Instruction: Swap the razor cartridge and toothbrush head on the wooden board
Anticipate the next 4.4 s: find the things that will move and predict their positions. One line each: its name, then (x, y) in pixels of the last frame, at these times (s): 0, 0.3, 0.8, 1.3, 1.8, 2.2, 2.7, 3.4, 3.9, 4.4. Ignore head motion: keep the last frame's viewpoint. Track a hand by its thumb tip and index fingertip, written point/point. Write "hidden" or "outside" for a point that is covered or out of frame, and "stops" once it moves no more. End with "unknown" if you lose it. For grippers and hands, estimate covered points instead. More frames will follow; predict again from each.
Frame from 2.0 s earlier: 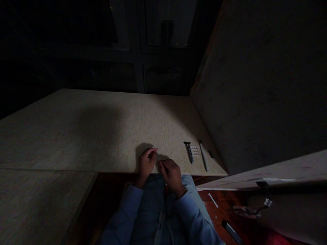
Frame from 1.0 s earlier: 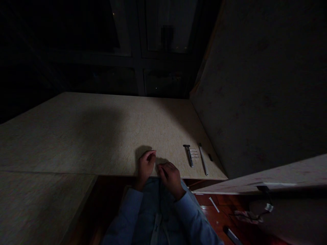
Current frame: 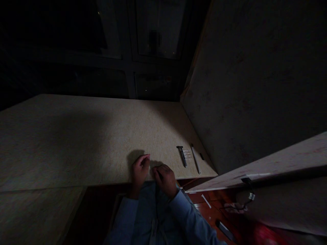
right hand: (155, 170)/(152, 172) (154, 170)/(152, 172) (154, 170)/(152, 172) (154, 170)/(152, 172) (154, 171)/(152, 173) (154, 172)/(152, 173) (154, 172)/(152, 173) (155, 175)/(152, 176) (188, 164)/(186, 161) (200, 158)/(197, 153)

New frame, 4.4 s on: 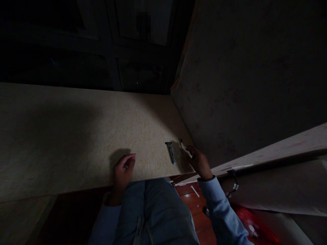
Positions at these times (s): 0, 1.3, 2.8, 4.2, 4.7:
dark razor cartridge with blue strip: hidden hidden (191, 150) (186, 148) (183, 151)
right hand: (188, 154)/(185, 148) (183, 154)/(177, 143) (194, 155)/(186, 149) (190, 149)/(184, 146) (180, 152)/(181, 149)

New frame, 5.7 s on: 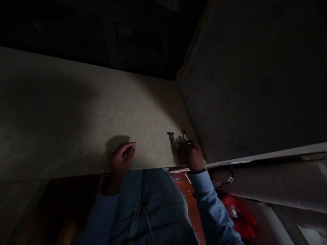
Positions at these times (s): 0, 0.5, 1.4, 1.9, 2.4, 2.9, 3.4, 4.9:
clear plastic cartridge case: (180, 142) (180, 142) (180, 142) (181, 138) (173, 141) (122, 148) (95, 148) (76, 146)
dark razor cartridge with blue strip: (182, 144) (182, 144) (180, 142) (177, 142) (172, 142) (127, 148) (101, 149) (76, 146)
left hand: (134, 147)/(136, 145) (134, 147)/(136, 144) (134, 147)/(135, 144) (134, 147)/(135, 145) (134, 147)/(135, 145) (113, 154)/(116, 146) (90, 153)/(94, 148) (81, 146)/(75, 139)
right hand: (182, 149)/(179, 146) (181, 149)/(179, 145) (181, 148)/(179, 144) (181, 147)/(176, 136) (171, 150)/(170, 135) (122, 159)/(119, 140) (100, 159)/(93, 141) (124, 161)/(118, 163)

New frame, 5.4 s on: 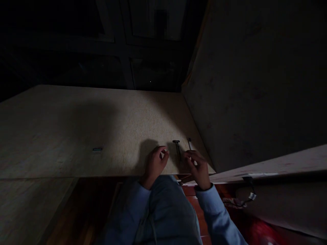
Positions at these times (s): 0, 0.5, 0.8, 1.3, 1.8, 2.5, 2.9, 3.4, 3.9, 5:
razor handle: (178, 151) (175, 147) (161, 146) (112, 153) (110, 154) (108, 155) (107, 154) (105, 154) (104, 155) (103, 157)
white toothbrush with dark bristles: (191, 148) (193, 150) (193, 149) (170, 150) (124, 151) (115, 152) stops
dark razor cartridge with green strip: (176, 141) (175, 141) (163, 138) (115, 145) (112, 145) (110, 144) stops
left hand: (167, 152)/(168, 148) (177, 149)/(176, 145) (161, 147)/(162, 146) (112, 154)/(113, 153) (109, 154)/(111, 152) (107, 153)/(109, 151) (107, 154)/(107, 153) (105, 154)/(107, 153) (109, 154)/(110, 153) (149, 158)/(153, 157)
right hand: (186, 157)/(182, 155) (193, 152)/(193, 154) (190, 153)/(193, 156) (170, 155)/(173, 158) (124, 153)/(129, 155) (118, 152)/(122, 155) (119, 152)/(123, 155) (120, 151)/(120, 151) (123, 165)/(120, 166) (175, 159)/(174, 157)

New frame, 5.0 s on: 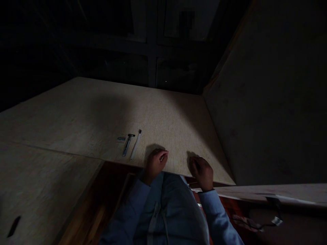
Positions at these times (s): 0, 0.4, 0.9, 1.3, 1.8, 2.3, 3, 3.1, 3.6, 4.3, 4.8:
razor handle: (127, 146) (127, 143) (130, 140) (166, 147) (168, 146) (170, 149) (169, 153) stops
dark razor cartridge with green strip: (131, 135) (131, 135) (135, 130) (165, 130) (169, 134) (174, 140) (173, 143) (173, 144) (174, 147) stops
left hand: (166, 155)/(170, 154) (129, 145)/(129, 144) (131, 144)/(129, 142) (166, 148)/(166, 142) (169, 148)/(167, 145) (169, 143)/(175, 148) (168, 147)/(173, 153) (168, 146)/(173, 154) (170, 147)/(170, 157) stops
right hand: (192, 160)/(190, 159) (191, 161)/(190, 160) (192, 161)/(190, 160) (192, 160)/(189, 159) (191, 159)/(189, 159) (177, 144)/(177, 140) (173, 147)/(173, 141) (175, 147)/(173, 141) (175, 151)/(174, 143) (176, 151)/(174, 144) (177, 152)/(175, 145)

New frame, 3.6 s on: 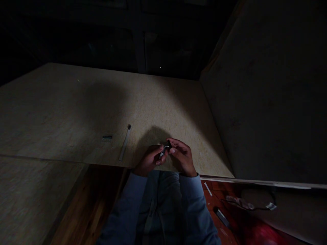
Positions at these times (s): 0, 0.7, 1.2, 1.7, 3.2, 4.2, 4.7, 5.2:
razor handle: (162, 152) (161, 154) (161, 154) (160, 151) (166, 142) (160, 150) stops
white toothbrush with dark bristles: (125, 143) (125, 143) (125, 143) (125, 143) (125, 143) (125, 143) (125, 143) (132, 144)
clear plastic cartridge case: (107, 137) (107, 137) (107, 137) (107, 137) (107, 137) (107, 138) (126, 135) (130, 136)
dark razor cartridge with blue strip: (107, 137) (107, 137) (107, 137) (107, 137) (107, 137) (107, 137) (126, 136) (130, 136)
dark razor cartridge with green strip: (168, 144) (170, 146) (171, 146) (171, 145) (178, 143) (173, 146) (168, 147) (169, 147)
left hand: (163, 146)/(164, 156) (164, 146)/(164, 158) (163, 145)/(165, 156) (161, 143)/(165, 152) (166, 142)/(167, 144) (113, 137)/(102, 135) (131, 138)/(124, 133) (134, 147)/(125, 142)
right hand: (169, 150)/(168, 140) (170, 150)/(168, 141) (172, 151)/(170, 142) (171, 150)/(169, 141) (175, 148)/(177, 138) (169, 152)/(171, 142) (164, 153)/(167, 142) (164, 153)/(167, 142)

